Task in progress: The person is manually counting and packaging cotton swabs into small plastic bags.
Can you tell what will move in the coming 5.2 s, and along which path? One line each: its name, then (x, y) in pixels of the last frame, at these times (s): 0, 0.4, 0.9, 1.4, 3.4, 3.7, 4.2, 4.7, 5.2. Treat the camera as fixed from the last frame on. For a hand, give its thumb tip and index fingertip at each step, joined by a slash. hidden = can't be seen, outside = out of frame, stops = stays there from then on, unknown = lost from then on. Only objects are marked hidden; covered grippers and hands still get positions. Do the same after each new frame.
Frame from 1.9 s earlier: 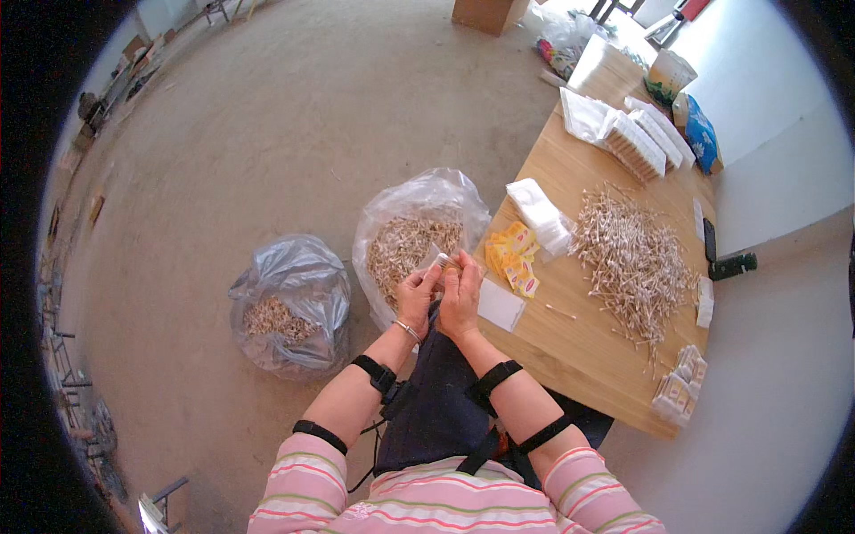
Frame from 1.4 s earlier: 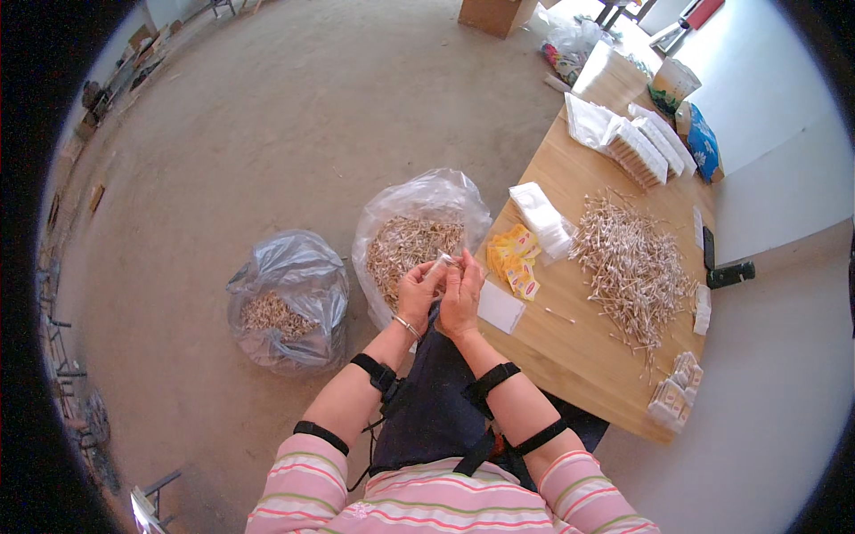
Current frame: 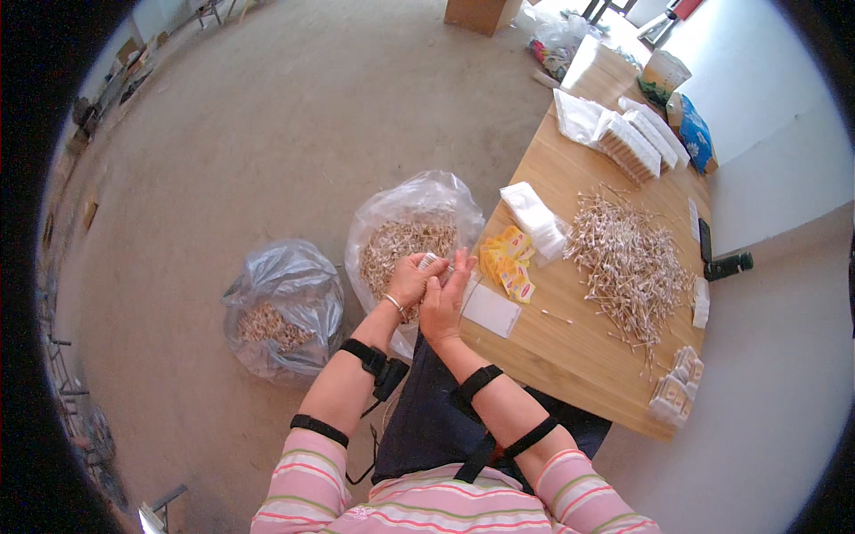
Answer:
small plastic packet filled with cotton swabs: (437, 267) (430, 260) (523, 319) (560, 409) (556, 361) (544, 362) stops
left hand: (444, 262)/(444, 265) (430, 244)/(427, 250) (537, 311)/(536, 308) (572, 410)/(578, 399) (561, 365)/(563, 354) (546, 359)/(544, 356) (544, 364)/(544, 360) (544, 374)/(549, 358) (537, 364)/(543, 351)
right hand: (435, 279)/(459, 252) (462, 256)/(472, 242) (559, 312)/(548, 306) (587, 383)/(559, 363) (565, 367)/(565, 366) (552, 363)/(552, 363) (557, 369)/(554, 372) (555, 374)/(556, 365) (560, 370)/(560, 362)

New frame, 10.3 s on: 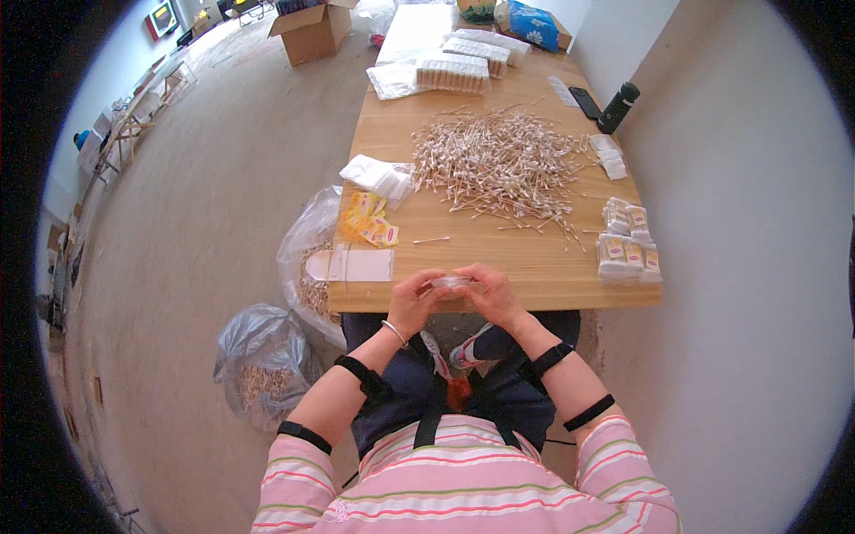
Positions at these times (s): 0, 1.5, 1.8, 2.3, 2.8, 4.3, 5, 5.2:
small plastic packet filled with cotton swabs: (449, 284) (445, 285) (448, 289) (450, 284) (449, 284) (624, 249) (611, 250) (611, 250)
left hand: (444, 287)/(443, 276) (438, 283)/(437, 280) (442, 282)/(441, 282) (442, 277)/(443, 280) (438, 287)/(442, 283) (427, 291)/(425, 268) (431, 278)/(429, 261) (438, 277)/(437, 266)
right hand: (459, 284)/(460, 279) (457, 279)/(462, 277) (450, 283)/(456, 283) (453, 279)/(454, 280) (466, 288)/(459, 279) (619, 258)/(618, 260) (552, 204)/(571, 196) (513, 175)/(542, 159)

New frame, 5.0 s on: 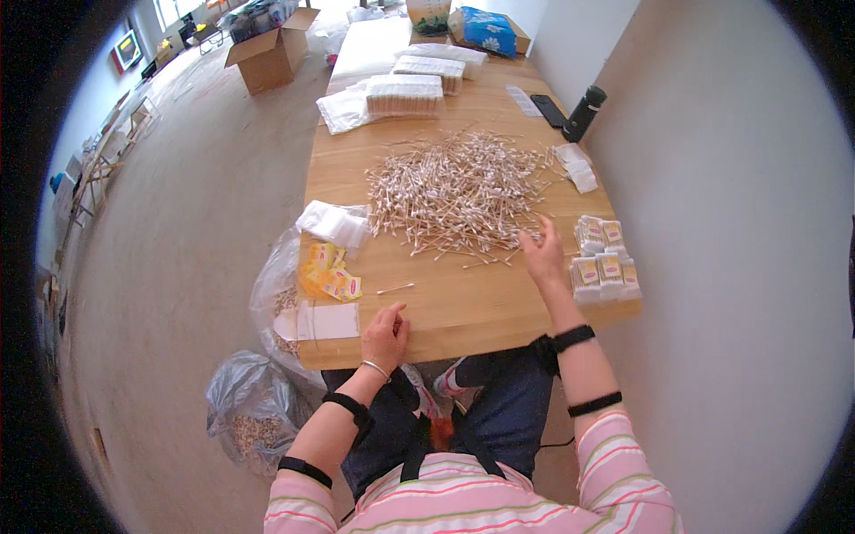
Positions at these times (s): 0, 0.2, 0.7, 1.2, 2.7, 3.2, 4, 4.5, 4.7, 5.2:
small empty clear plastic bag: hidden hidden hidden hidden hidden (344, 222) (386, 257) (340, 284) (316, 288) (295, 292)
left hand: (406, 323)/(402, 306) (412, 321)/(410, 310) (409, 324)/(409, 318) (410, 330)/(410, 324) (415, 325)/(411, 322) (422, 332)/(419, 324) (386, 288)/(362, 269) (324, 271)/(331, 276) (300, 277)/(307, 277) (279, 293)/(283, 294)
right hand: (524, 232)/(544, 219) (481, 204)/(511, 181) (470, 251)/(475, 235) (466, 188)/(490, 167) (396, 225)/(397, 214) (367, 236)/(367, 233) (407, 251)/(418, 254) (356, 305)/(356, 292) (321, 295)/(320, 291) (301, 278)/(308, 283)

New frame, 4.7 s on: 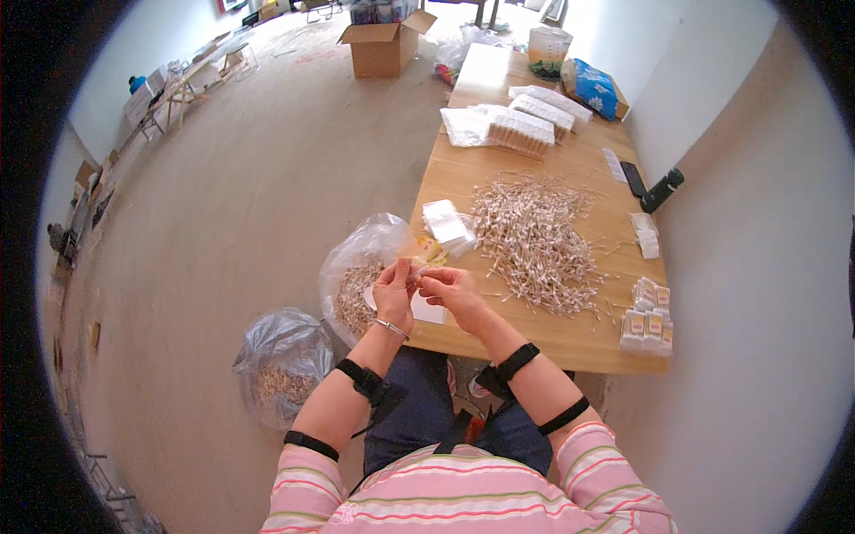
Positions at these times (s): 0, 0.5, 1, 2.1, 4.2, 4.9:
small empty clear plastic bag: (415, 274) (393, 272) (384, 281) (356, 286) hidden hidden
left hand: (404, 260)/(409, 263) (376, 268)/(375, 270) (380, 280)/(375, 280) (352, 290)/(356, 298) (368, 276)/(355, 275) (433, 301)/(429, 276)
right hand: (421, 280)/(418, 277) (403, 261)/(406, 267) (388, 281)/(396, 286) (368, 280)/(373, 281) (508, 314)/(506, 300) (512, 314)/(523, 288)

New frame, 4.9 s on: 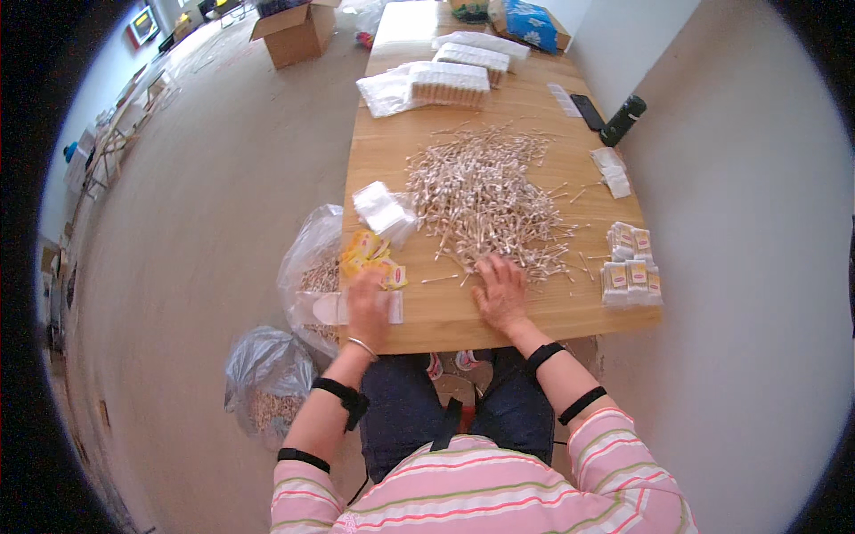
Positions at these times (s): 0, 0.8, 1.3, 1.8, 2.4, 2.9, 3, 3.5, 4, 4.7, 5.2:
small bunch of cotton swabs: hidden hidden hidden (443, 264) (460, 273) (455, 276) (459, 275) (453, 287) (460, 288) (460, 289) (466, 292)
left hand: (388, 296)/(377, 271) (450, 292)/(452, 282) (452, 294)/(454, 290) (447, 282)/(435, 256) (447, 286)/(447, 277) (444, 289)/(446, 282) (445, 289)/(448, 281) (447, 297)/(447, 274) (449, 298)/(439, 264) (453, 300)/(447, 272) (454, 297)/(452, 280)
right hand: (477, 290)/(483, 259) (512, 289)/(533, 268) (503, 267)/(501, 255) (489, 273)/(485, 253) (512, 270)/(517, 259) (478, 267)/(475, 260) (479, 267)/(475, 261) (464, 280)/(463, 273) (481, 251)/(480, 244) (473, 286)/(471, 276) (511, 284)/(511, 280)

